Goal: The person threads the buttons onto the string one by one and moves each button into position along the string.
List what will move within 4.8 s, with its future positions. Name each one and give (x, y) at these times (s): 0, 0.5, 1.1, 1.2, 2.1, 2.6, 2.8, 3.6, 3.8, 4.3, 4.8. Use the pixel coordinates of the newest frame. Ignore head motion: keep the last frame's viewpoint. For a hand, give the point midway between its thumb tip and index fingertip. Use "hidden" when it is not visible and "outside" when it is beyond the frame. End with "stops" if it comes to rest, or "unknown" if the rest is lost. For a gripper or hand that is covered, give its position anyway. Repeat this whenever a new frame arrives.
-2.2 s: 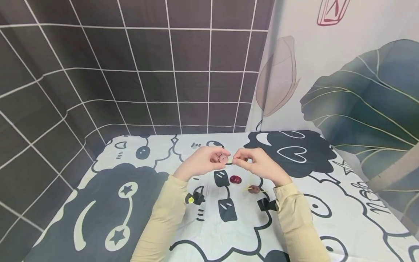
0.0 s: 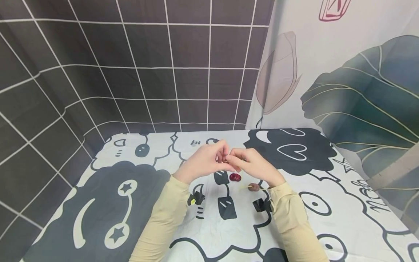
thin yellow string: (243, 175) (243, 174) (235, 167) (234, 168) (226, 169) (226, 173) (226, 174) (226, 173) (227, 172) (226, 173) (231, 167)
pinkish-brown button: (226, 159) (231, 161) (231, 158) (231, 159) (242, 170) (247, 177) (249, 181) (247, 188) stops
left hand: (233, 164) (231, 163) (221, 161) (220, 162) (206, 167) (206, 167) (205, 167) (209, 160) (209, 159) (215, 158) (221, 161)
right hand: (234, 163) (236, 162) (238, 162) (238, 162) (247, 171) (253, 179) (254, 182) (259, 181) (251, 170) (222, 163) (230, 166)

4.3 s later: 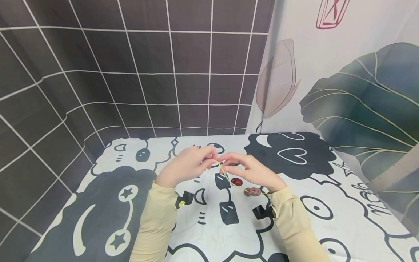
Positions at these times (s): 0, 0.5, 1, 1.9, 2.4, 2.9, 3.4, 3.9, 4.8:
thin yellow string: (228, 177) (233, 171) (248, 174) stops
dark red button: (236, 181) (236, 181) (236, 181) (237, 180) (224, 175) (228, 166) (228, 165) (230, 161) (230, 160)
left hand: (216, 161) (223, 164) (236, 183) (238, 187) (233, 178) (233, 169) (233, 167) (234, 161) (233, 161)
right hand: (224, 167) (232, 169) (237, 169) (241, 170) (242, 170) (243, 169) (245, 168) (244, 168) (241, 167)

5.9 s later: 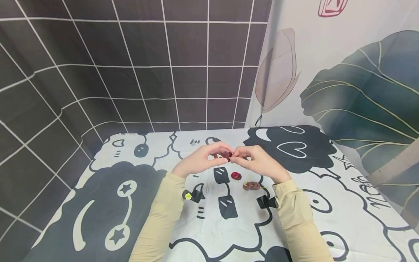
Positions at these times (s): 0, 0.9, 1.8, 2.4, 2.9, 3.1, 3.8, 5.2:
thin yellow string: (246, 172) (243, 171) (239, 170) (234, 163) (231, 169) (231, 169) (231, 170) (249, 171)
dark red button: (228, 156) (229, 156) (236, 158) (242, 169) (244, 180) (246, 185) (247, 189) (247, 189)
left hand: (233, 158) (230, 159) (223, 156) (219, 153) (217, 153) (217, 154) (219, 155) (243, 184)
right hand: (235, 162) (233, 160) (242, 159) (248, 169) (251, 180) (253, 183) (245, 166) (242, 165)

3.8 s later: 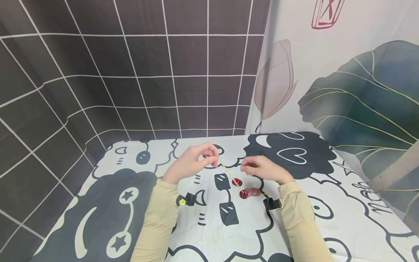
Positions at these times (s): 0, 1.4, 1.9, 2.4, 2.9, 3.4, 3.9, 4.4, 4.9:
thin yellow string: (230, 174) (248, 175) (250, 177) stops
bright red button: (236, 182) (236, 182) (236, 182) (230, 181) (225, 172) (224, 166) (225, 165) stops
left hand: (219, 160) (243, 189) (240, 192) (236, 188) (231, 178) (230, 169) stops

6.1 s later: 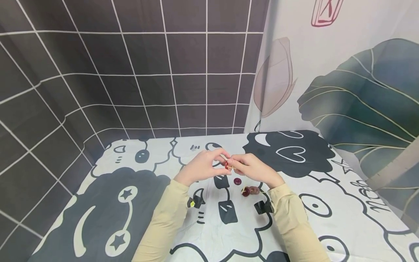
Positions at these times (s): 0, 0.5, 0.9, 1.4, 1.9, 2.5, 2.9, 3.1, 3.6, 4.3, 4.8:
thin yellow string: (245, 178) (244, 178) (242, 177) (237, 174) (232, 174) (231, 175) (231, 175) (231, 175) (232, 176) (241, 175) (248, 176)
bright red button: (227, 165) (231, 166) (231, 165) (234, 166) (236, 176) (237, 184) (241, 187) (244, 193) stops
left hand: (233, 167) (231, 168) (230, 167) (224, 160) (223, 159) (223, 160) (223, 160) (223, 160) (224, 161) (233, 170) (245, 194)
right hand: (233, 168) (234, 166) (234, 165) (238, 165) (240, 175) (243, 184) (245, 185) (244, 180) (231, 161) (236, 164) (237, 166)

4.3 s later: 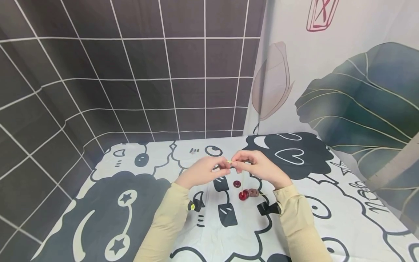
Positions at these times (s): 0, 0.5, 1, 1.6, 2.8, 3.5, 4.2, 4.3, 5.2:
thin yellow string: (240, 176) (247, 177) (248, 178) (249, 180) (249, 180) (248, 180) (247, 181) (247, 180) (236, 178)
small maroon button: (237, 184) (237, 184) (229, 188) (225, 187) (224, 170) (226, 169) (228, 168) (228, 168) (235, 173)
left hand: (232, 172) (245, 196) (235, 194) (230, 194) (227, 172) (229, 170) (228, 171) (228, 169) (218, 166)
right hand: (235, 166) (236, 168) (236, 171) (237, 174) (237, 175) (233, 176) (234, 172) (235, 171) (241, 174)

